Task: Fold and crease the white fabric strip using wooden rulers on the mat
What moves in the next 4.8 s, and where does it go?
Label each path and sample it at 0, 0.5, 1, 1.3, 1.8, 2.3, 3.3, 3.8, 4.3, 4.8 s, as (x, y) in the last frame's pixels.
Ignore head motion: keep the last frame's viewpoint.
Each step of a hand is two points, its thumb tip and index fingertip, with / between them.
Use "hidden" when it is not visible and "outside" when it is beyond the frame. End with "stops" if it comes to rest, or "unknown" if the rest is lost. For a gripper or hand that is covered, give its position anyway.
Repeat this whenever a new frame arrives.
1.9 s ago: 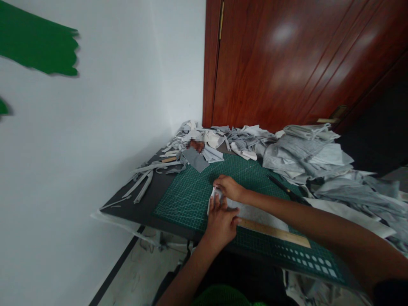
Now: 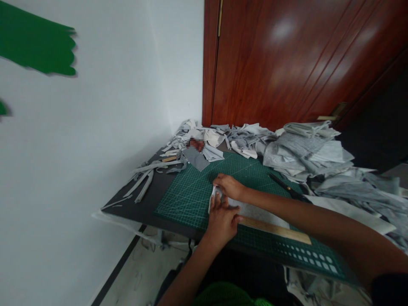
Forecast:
small white marking chalk: hidden hidden hidden hidden (236, 217) (276, 213) (292, 220) (288, 215) (285, 205) (270, 216)
left hand: (240, 218)/(240, 209) (240, 218)/(241, 209) (240, 218)/(241, 209) (239, 218)/(240, 209) (235, 216)/(238, 208) (235, 214)/(239, 206) (233, 212)/(233, 213) stops
right hand: (219, 185)/(216, 190) (220, 187)/(217, 190) (221, 185)/(216, 188) (222, 182)/(216, 186) (241, 215)/(235, 216) (280, 213)/(273, 216) (293, 219)/(290, 222) (291, 215)/(287, 216) (289, 205)/(285, 207) (271, 211)/(266, 217)

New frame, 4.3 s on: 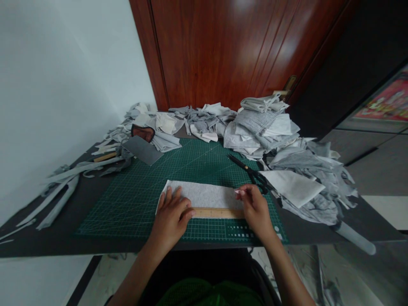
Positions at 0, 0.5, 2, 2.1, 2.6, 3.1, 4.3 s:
light wooden ruler with printed markings: (105, 157) (105, 157) hidden hidden hidden (85, 164) (87, 171)
small white marking chalk: (238, 192) (223, 207) hidden hidden hidden hidden hidden
left hand: (188, 210)/(188, 211) (188, 213)/(189, 212) (102, 155)/(106, 153) (105, 158)/(107, 158) (109, 158)/(108, 161) (31, 161)/(21, 169) (68, 213)/(69, 224)
right hand: (241, 191)/(238, 194) (223, 202)/(219, 209) (207, 225)/(198, 216) (207, 225)/(198, 216) (207, 226)/(198, 216) (207, 224)/(199, 215) (205, 223)/(201, 215)

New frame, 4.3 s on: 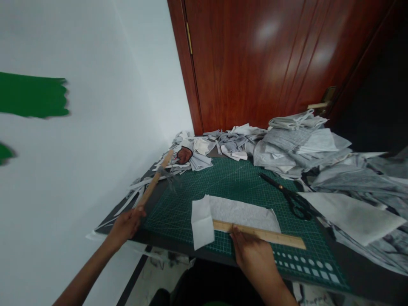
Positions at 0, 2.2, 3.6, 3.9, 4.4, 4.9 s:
light wooden ruler with printed markings: (155, 180) (265, 219) stops
small rectangular gray-white fabric piece: (203, 222) (203, 222) (201, 219) (184, 210) (150, 190) (150, 190)
narrow gray fabric scrap: (169, 180) (109, 290) hidden hidden hidden hidden
left hand: (144, 207)/(142, 216) (111, 264)/(118, 264) (192, 222)/(196, 216) (177, 199)/(177, 203) (185, 198)/(187, 183) (231, 216)/(232, 213)

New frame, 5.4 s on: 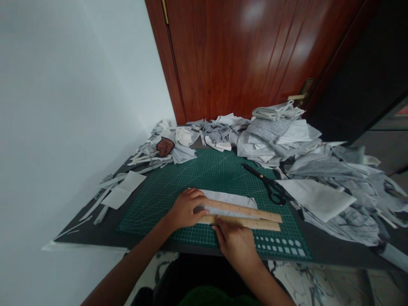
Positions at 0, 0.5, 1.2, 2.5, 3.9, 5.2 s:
light wooden ruler with printed markings: (237, 209) (228, 201) (227, 201) (224, 201) (227, 200) (229, 200)
left hand: (207, 211)/(208, 205) (205, 211)/(207, 203) (212, 211)/(214, 197) (218, 212)/(214, 196) (217, 212)/(211, 195) (216, 210)/(212, 198)
right hand: (217, 227)/(216, 219) (218, 228)/(217, 220) (219, 227)/(217, 221) (241, 206)/(240, 201) (252, 204)/(251, 201) (264, 205)/(264, 201)

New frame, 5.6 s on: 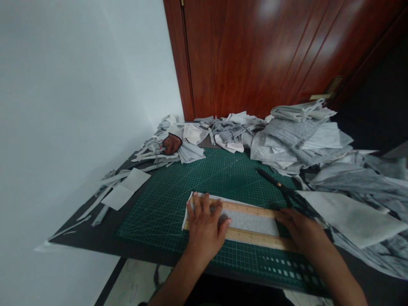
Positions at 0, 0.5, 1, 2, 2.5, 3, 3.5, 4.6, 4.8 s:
right hand: (282, 217)/(277, 213) (292, 220)/(276, 214) (281, 220)/(272, 213) (285, 220)/(273, 214) (281, 216)/(276, 211) stops

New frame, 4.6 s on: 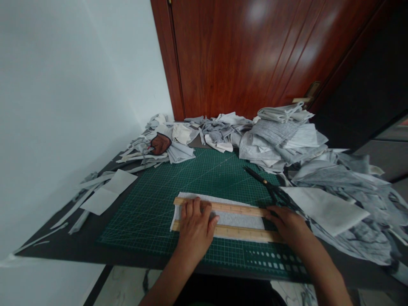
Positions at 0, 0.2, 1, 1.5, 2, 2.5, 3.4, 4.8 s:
right hand: (269, 214)/(264, 211) (269, 213)/(264, 211) (268, 213)/(265, 212) (269, 214)/(264, 212) (269, 213)/(266, 211) (268, 215)/(266, 214) (266, 212)/(266, 216) (305, 205)/(301, 193)

